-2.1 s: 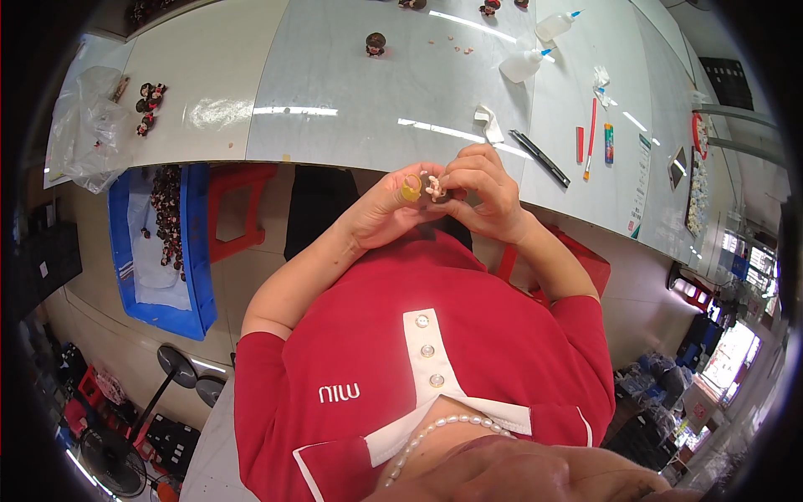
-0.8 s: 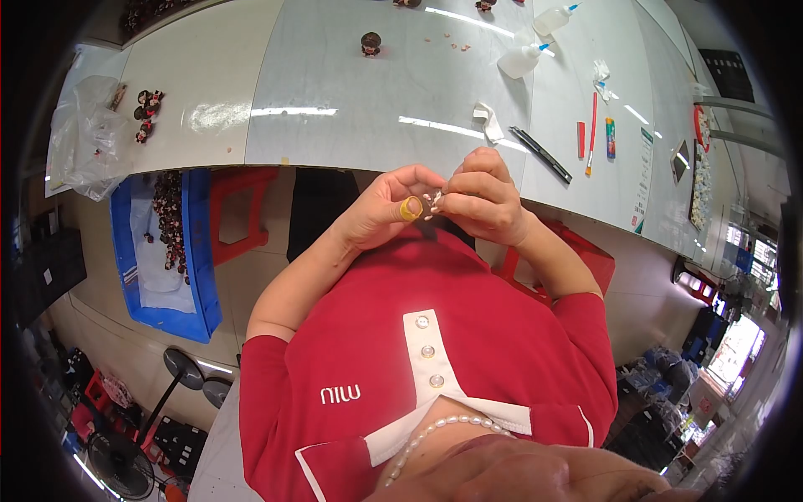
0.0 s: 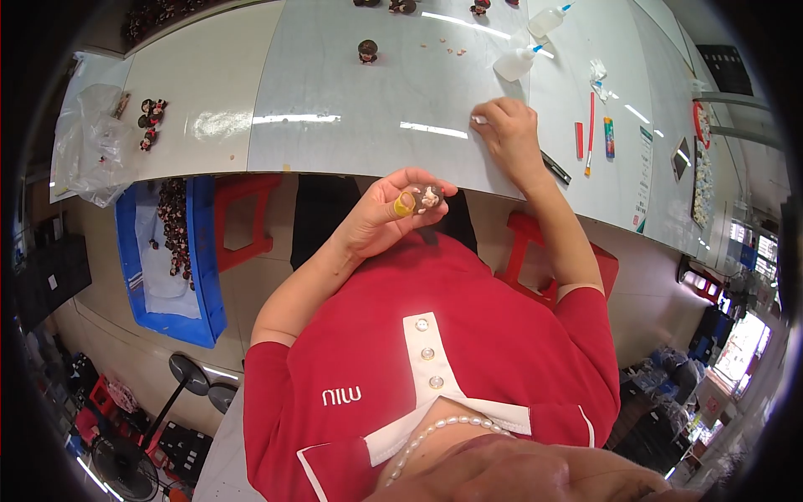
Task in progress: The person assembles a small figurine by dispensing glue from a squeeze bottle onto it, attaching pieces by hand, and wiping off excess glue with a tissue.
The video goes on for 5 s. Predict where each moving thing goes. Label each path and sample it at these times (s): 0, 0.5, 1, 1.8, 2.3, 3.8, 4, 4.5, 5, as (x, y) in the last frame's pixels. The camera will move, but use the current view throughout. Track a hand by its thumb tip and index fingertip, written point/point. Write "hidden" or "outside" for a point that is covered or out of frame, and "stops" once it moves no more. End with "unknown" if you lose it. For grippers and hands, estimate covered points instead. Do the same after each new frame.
small brown-haired figurine: (427, 198) (427, 202) (424, 209) (424, 219) (425, 219) (427, 200) (430, 197) (380, 199) (388, 259)
crumpled white tissue: (479, 119) (455, 187) (443, 208) (448, 223) (460, 216) (447, 189) (460, 149) (526, 165) (505, 208)
left hand: (409, 196)/(435, 179) (399, 184)/(438, 191) (402, 185)/(439, 197) (401, 194)/(436, 210) (400, 192)/(436, 214) (415, 193)/(438, 183) (411, 187)/(438, 183) (352, 200)/(390, 179) (369, 271)/(395, 230)
right hand: (478, 123)/(481, 114) (450, 185)/(450, 175) (451, 206)/(440, 197) (458, 213)/(443, 212) (465, 206)/(450, 205) (451, 188)/(446, 178) (459, 153)/(456, 140) (541, 168)/(541, 159) (517, 218)/(515, 211)

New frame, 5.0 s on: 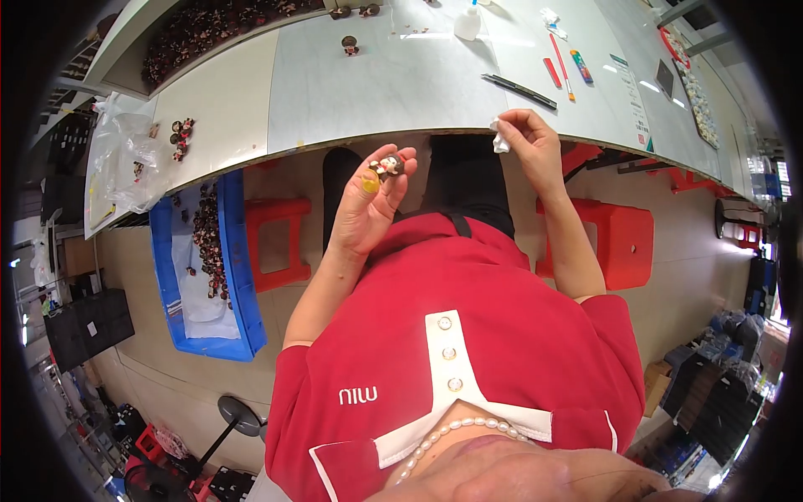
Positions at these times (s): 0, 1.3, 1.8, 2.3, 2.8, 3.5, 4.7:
small brown-haired figurine: (388, 167) (391, 121) (402, 119) stops
crumpled white tissue: (499, 136) (436, 77) stops
left hand: (369, 173)/(391, 147) (372, 112)/(409, 115) (385, 108)/(421, 114) (387, 109)/(418, 112) (393, 114)/(421, 115) (386, 110)/(418, 111) (392, 113)/(414, 113)
right hand: (503, 122)/(500, 120) (409, 132)/(401, 110) (419, 131)/(410, 109) stops

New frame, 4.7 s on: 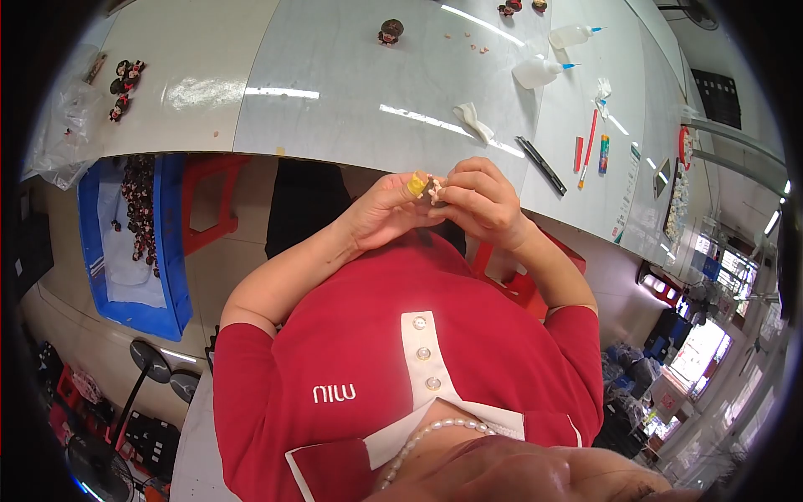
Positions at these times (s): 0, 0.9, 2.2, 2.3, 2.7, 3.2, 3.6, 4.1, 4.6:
small brown-haired figurine: (433, 191) (433, 185) (440, 179) (440, 179) (439, 181) (438, 182) (436, 188) (438, 196) (433, 174)
left hand: (421, 181)/(443, 184) (422, 175)/(437, 182) (424, 165)/(442, 173) (426, 167)/(440, 173) (425, 171)/(437, 174) (424, 172)/(436, 175) (423, 177)/(444, 180) (426, 184)/(456, 188) (418, 167)/(446, 161)

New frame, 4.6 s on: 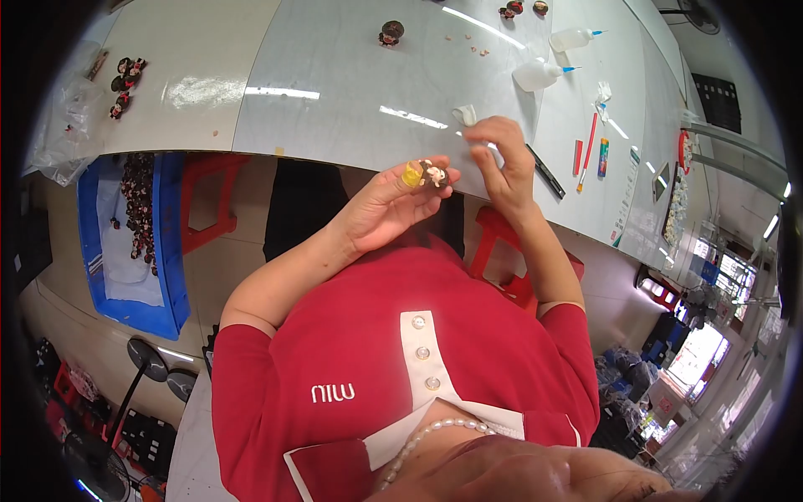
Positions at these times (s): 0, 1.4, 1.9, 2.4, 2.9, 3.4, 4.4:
crumpled white tissue: (467, 117) (460, 164) (485, 131) (490, 136) stops
right hand: (465, 156)/(468, 137) (469, 169)/(473, 162) (485, 161)/(493, 147) (439, 191)/(443, 170) stops

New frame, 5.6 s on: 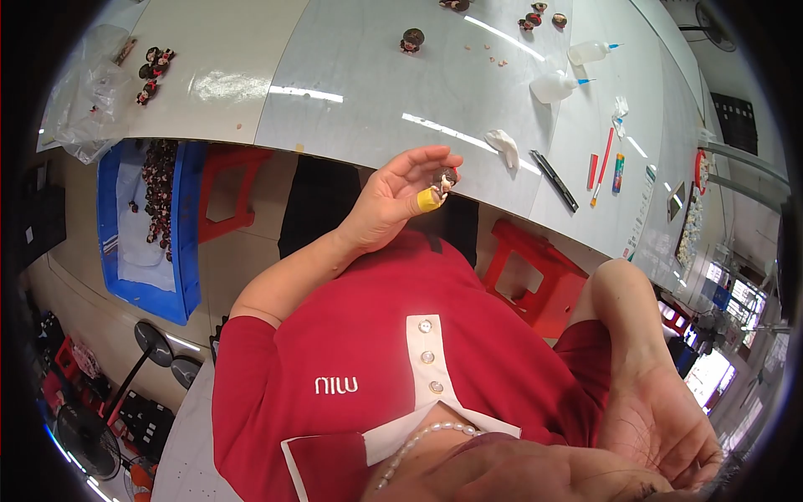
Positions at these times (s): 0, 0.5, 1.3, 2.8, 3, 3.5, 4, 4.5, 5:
small brown-haired figurine: (443, 182) (432, 174) (442, 186) (444, 178) (436, 171) (437, 181) (430, 173) stops
glue squeeze bottle with blue nozzle: (553, 85) (553, 85) (553, 85) (553, 85) (553, 85) (554, 87) (524, 139) (522, 198) (525, 206)
left hand: (436, 196)/(448, 151) (412, 164)/(439, 155) (434, 194)/(442, 170) (437, 193)/(438, 151) (436, 190)/(438, 146) (431, 201)/(436, 151) (427, 194)/(428, 146) (434, 195)/(430, 150) (432, 191)/(424, 153)
right hand: outside (589, 328)/(606, 313) (453, 202)/(449, 176) (454, 198)/(455, 170) (506, 167)/(522, 144) (541, 90)/(561, 82) (517, 150)/(524, 127) (506, 212)/(518, 183) (508, 220)/(523, 192)

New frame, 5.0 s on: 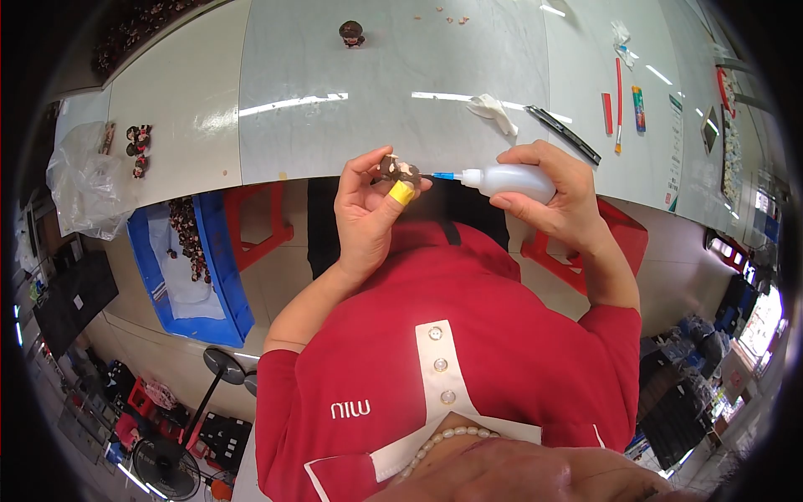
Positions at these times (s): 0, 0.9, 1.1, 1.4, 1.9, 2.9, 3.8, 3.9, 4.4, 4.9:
small brown-haired figurine: (399, 171) (401, 173) (402, 173) (402, 174) (399, 174) (403, 180) (425, 192) (426, 193) (425, 196) (431, 201)
glue squeeze bottle with blue nozzle: (512, 182) (504, 182) (505, 182) (501, 184) (488, 179) (511, 47) (498, 51) stops
left hand: (407, 189)/(390, 150) (409, 191)/(392, 151) (410, 193)/(395, 151) (410, 193)/(394, 153) (405, 192)/(388, 153) (401, 193)/(392, 160) (417, 211)/(415, 166) (419, 215)/(416, 166) (416, 216)/(411, 170) (419, 218)/(419, 174)
right hand: (499, 201)/(508, 164) (493, 200)/(499, 166) (495, 198)/(502, 167) (491, 200)/(500, 166) (484, 195)/(492, 163) (505, 52)/(518, 36) (445, 206)/(433, 179) (445, 206)/(434, 181) (438, 212)/(435, 186) (444, 216)/(441, 191)

